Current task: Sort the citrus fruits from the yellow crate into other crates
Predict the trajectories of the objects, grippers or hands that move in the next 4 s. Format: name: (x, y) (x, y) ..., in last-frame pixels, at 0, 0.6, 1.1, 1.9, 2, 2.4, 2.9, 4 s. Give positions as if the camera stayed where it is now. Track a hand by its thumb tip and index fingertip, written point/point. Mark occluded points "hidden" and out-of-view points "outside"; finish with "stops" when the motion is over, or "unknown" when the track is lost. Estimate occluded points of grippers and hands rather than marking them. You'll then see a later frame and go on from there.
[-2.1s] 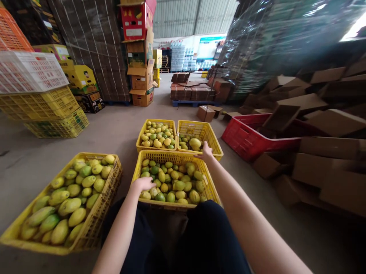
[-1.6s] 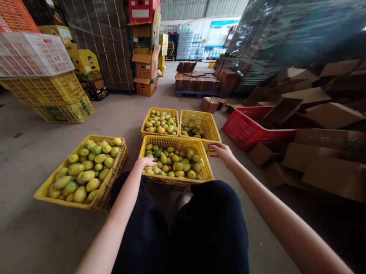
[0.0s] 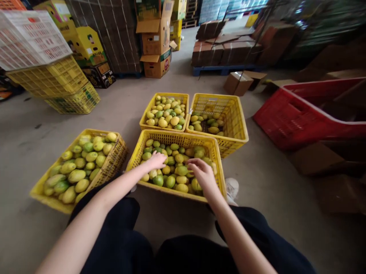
large green-yellow lemon: hidden hidden (168, 165) (217, 158) (218, 159) (226, 160) (196, 164) (178, 163)
small round yellow lemon: hidden hidden hidden hidden hidden hidden (156, 144) (150, 157)
left hand: (165, 166)/(167, 162) (174, 167)/(174, 158) (169, 157)/(169, 160) (170, 161)/(169, 164) (174, 162)/(173, 164) (174, 173)/(174, 168) (152, 141)/(157, 141) (146, 149)/(151, 145)
right hand: (186, 163)/(185, 163) (186, 171)/(183, 174) (198, 166)/(195, 168) (211, 154)/(212, 152) (213, 155)/(212, 153) (219, 156)/(217, 154) (187, 164)/(192, 160) (167, 173)/(184, 155)

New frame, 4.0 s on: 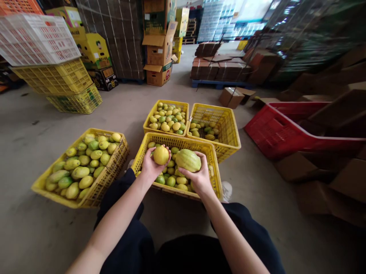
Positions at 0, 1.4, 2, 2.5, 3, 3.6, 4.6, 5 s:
small round yellow lemon: (161, 155) (169, 156) (172, 159) (172, 162) (169, 166) (169, 159) (165, 159) (168, 160)
left hand: (157, 148)/(162, 144) (161, 149)/(170, 147) (168, 152)/(176, 153) (171, 151)/(177, 164) (163, 153)/(165, 169) (165, 152)/(167, 154) (176, 165)/(170, 152) (180, 169)/(173, 156)
right hand: (178, 168)/(192, 154) (183, 156)/(181, 158) (192, 154)/(187, 158) (195, 154)/(182, 160) (193, 153)/(176, 168) (188, 159)/(184, 158) (178, 168)/(182, 155) (178, 168)/(180, 156)

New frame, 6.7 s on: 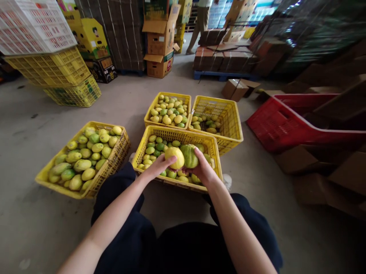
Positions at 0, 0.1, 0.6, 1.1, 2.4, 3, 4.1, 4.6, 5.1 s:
large green-yellow lemon: (189, 156) (189, 157) (188, 154) (190, 158) (188, 160) (188, 158) (191, 157) (199, 151) (205, 154)
small round yellow lemon: (174, 158) (173, 157) (167, 151) (164, 152) (165, 157) (167, 152) (167, 159) (163, 147) (162, 112)
left hand: (177, 157)/(177, 156) (174, 156)/(174, 154) (167, 144)/(169, 144) (159, 146)/(167, 144) (163, 145)/(172, 148) (161, 147)/(172, 148) (167, 152)/(169, 156) (168, 141)/(165, 145) (163, 104)/(164, 107)
right hand: (192, 146)/(181, 155) (190, 148)/(180, 156) (187, 149)/(185, 148) (196, 146)/(191, 148) (192, 150)/(185, 150) (191, 153)/(184, 150) (193, 148)/(192, 149) (203, 143)/(201, 143) (208, 145)/(205, 147)

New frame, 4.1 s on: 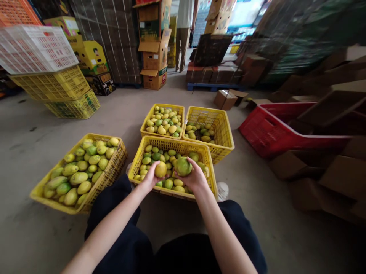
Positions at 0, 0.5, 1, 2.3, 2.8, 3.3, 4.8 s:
large green-yellow lemon: (183, 167) (190, 161) (196, 163) (200, 119) hidden hidden hidden
small round yellow lemon: (161, 170) (157, 157) (156, 124) hidden hidden hidden hidden
oval olive-green lemon: hidden hidden hidden hidden hidden (176, 172) (221, 171)
left hand: (161, 162)/(163, 166) (162, 152)/(160, 156) (157, 116)/(158, 119) (135, 167)/(134, 165) (144, 169)/(143, 167) (144, 168)/(143, 164) (175, 160)/(174, 160)
right hand: (185, 158)/(184, 159) (193, 153)/(191, 154) (198, 155)/(196, 157) (209, 124)/(208, 124) (211, 198)/(210, 194) (177, 170)/(180, 168) (223, 163)/(225, 166)

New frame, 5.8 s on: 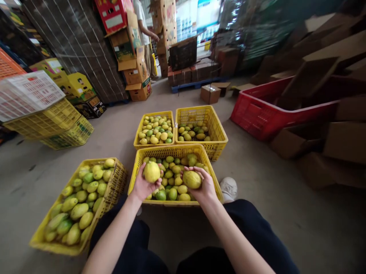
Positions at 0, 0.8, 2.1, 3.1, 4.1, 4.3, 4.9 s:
oval olive-green lemon: (192, 180) (170, 183) (164, 180) (175, 184) (170, 180) stops
pale yellow bumpy lemon: (152, 172) (158, 184) (151, 176) (161, 181) (157, 175) stops
left hand: (146, 163)/(159, 165) (155, 173)/(159, 173) (146, 170)/(148, 168) (157, 169)/(165, 174) (151, 167)/(163, 170) (151, 166)/(163, 172) (156, 167)/(159, 175)
right hand: (191, 166)/(191, 166) (173, 178)/(171, 163) (156, 185)/(164, 170) (169, 168)/(170, 175) (168, 170)/(169, 173) (167, 171)/(170, 173) (171, 171)/(170, 170)

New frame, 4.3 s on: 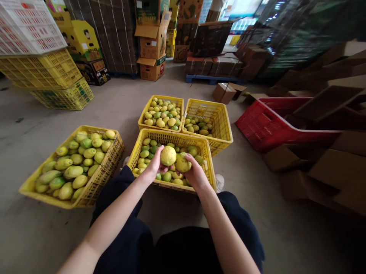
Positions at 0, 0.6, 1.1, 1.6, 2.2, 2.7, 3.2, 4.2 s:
oval olive-green lemon: (183, 163) (183, 163) (181, 164) (183, 166) (176, 166) (164, 162) (174, 164) hidden
pale yellow bumpy lemon: (168, 156) (171, 157) (166, 158) (162, 160) (154, 163) (146, 163) (149, 157) (160, 158)
left hand: (163, 146)/(174, 154) (171, 148)/(171, 156) (176, 156)/(171, 153) (160, 147)/(165, 154) (154, 151)/(158, 156) (146, 151)/(149, 153) (145, 145)/(157, 150) (154, 152)/(162, 151)
right hand: (184, 154)/(183, 157) (185, 155)/(183, 154) (182, 160)/(181, 155) (185, 155)/(182, 157) (177, 153)/(172, 157) (162, 153)/(164, 154) (173, 153)/(171, 156) unknown

